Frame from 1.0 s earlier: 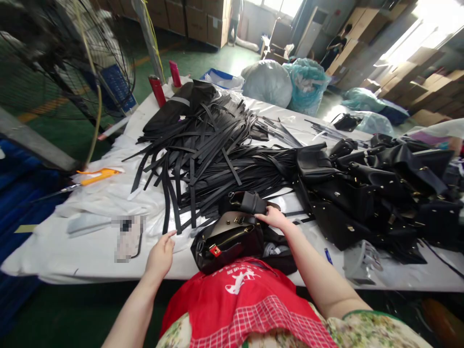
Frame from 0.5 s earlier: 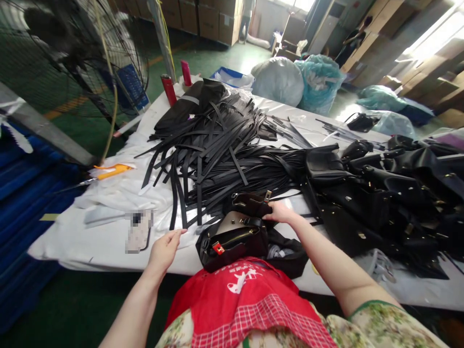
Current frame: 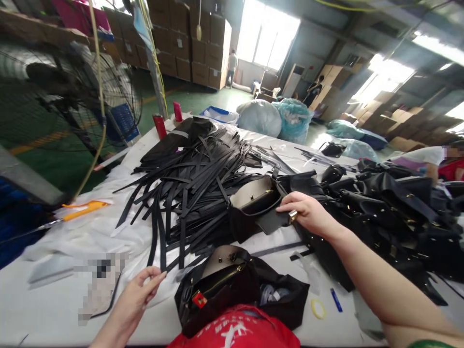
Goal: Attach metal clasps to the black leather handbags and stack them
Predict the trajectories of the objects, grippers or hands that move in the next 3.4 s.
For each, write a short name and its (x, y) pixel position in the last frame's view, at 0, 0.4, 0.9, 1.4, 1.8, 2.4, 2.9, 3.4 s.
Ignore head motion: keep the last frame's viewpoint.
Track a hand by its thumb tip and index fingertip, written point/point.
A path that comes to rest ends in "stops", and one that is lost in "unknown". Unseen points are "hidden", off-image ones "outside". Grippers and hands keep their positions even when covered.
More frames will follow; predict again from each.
black leather handbag with red-filmed clasp: (220, 286) (220, 286) (220, 286) (220, 286) (231, 272) (209, 260) (204, 265) (199, 266)
black leather handbag with gold clasp: (257, 206) (282, 243) (287, 242) (277, 237) (275, 242) (278, 228) (277, 235) (275, 235)
small metal thread snips: (164, 272) (179, 269) (183, 267) (178, 269) hidden hidden hidden hidden
left hand: (167, 272)/(159, 276) (183, 265)/(174, 275) (184, 262)/(185, 263) (184, 253)/(173, 269) (243, 240)/(236, 253) (270, 253)/(256, 255) (259, 255)/(252, 261) (246, 254)/(245, 259)
right hand: (293, 211)/(277, 212) (305, 231)/(296, 229) (286, 230)/(289, 230) (280, 235)/(281, 234) (280, 241)/(278, 238) (267, 253)/(259, 248) (260, 257)/(253, 252) (256, 248)/(248, 246)

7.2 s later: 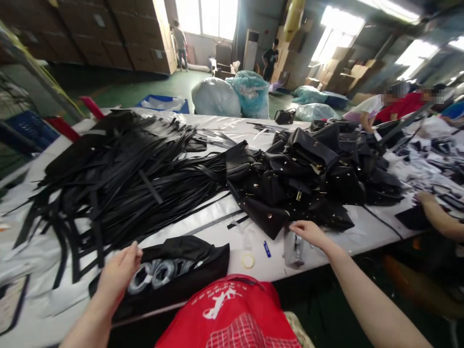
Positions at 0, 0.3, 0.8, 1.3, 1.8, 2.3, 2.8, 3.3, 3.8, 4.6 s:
black leather flap handbag: (240, 159) (240, 159) (237, 160) (215, 172) (191, 229) (187, 233) (188, 234) (194, 233) (193, 232) (231, 238)
small metal thread snips: hidden hidden hidden hidden (164, 248) (160, 255) (158, 273) (153, 267) (162, 265) hidden
right hand: (292, 227)/(291, 229) (267, 190)/(268, 187) (236, 179)/(232, 170) (223, 175)/(215, 175) (197, 238)/(201, 238) (200, 245)/(201, 246) (199, 245)/(202, 245) (201, 244)/(204, 243) (203, 243)/(205, 242) (210, 236)/(221, 231)

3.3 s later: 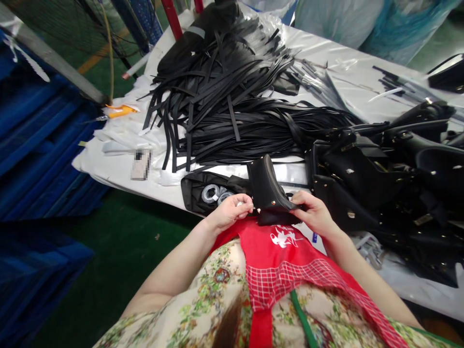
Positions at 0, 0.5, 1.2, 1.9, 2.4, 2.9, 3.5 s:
black leather flap handbag: (270, 188) (272, 187) (294, 208) (326, 194) (336, 187) (335, 192) (327, 190)
small metal thread snips: (244, 204) (248, 205) hidden hidden (282, 189) (307, 196) (301, 193)
left hand: (256, 207)/(251, 209) (262, 209)/(258, 210) (247, 179)/(249, 182) (251, 183)/(252, 184) (290, 188)/(294, 188) (326, 203)/(320, 199) (316, 204)/(313, 204)
right hand: (289, 209)/(292, 210) (290, 208)/(292, 208) (282, 199)/(289, 197) (341, 186)/(339, 186) (377, 185)/(361, 181) (377, 185)/(359, 180) (363, 180)/(352, 175)

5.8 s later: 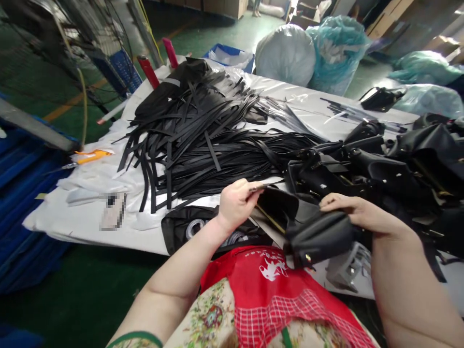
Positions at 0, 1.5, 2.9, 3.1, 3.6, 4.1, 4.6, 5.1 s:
black leather flap handbag: (304, 228) (269, 200) (268, 204) (268, 205) (269, 205) (270, 205) (272, 207) (275, 206)
left hand: (260, 192)/(263, 188) (272, 217)/(271, 215) (268, 227)/(270, 225) (269, 232)/(270, 228) (268, 224)/(267, 227) (269, 230)/(266, 229) (269, 233)/(265, 235) (272, 232)/(271, 226)

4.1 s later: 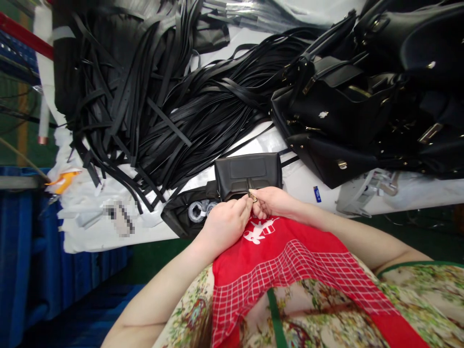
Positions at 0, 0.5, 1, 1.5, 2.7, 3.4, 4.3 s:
left hand: (249, 210)/(249, 206) (251, 211)/(249, 212) (255, 209)/(254, 200) (253, 204)/(251, 205) (250, 189)/(252, 195) (261, 205)/(262, 205) (265, 207)/(263, 209)
right hand: (247, 189)/(253, 207) (246, 192)/(250, 208) (249, 183)/(261, 201) (249, 180)/(260, 199) (258, 189)/(257, 201) (261, 187)/(273, 204) (257, 186)/(269, 201)

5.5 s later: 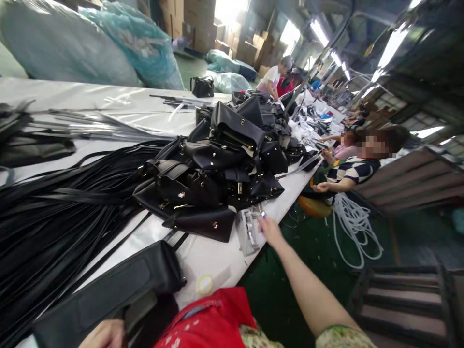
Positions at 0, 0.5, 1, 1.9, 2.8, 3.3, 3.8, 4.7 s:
black leather flap handbag: hidden hidden (113, 327) (85, 317) (70, 332) (79, 328) (94, 318) (98, 319)

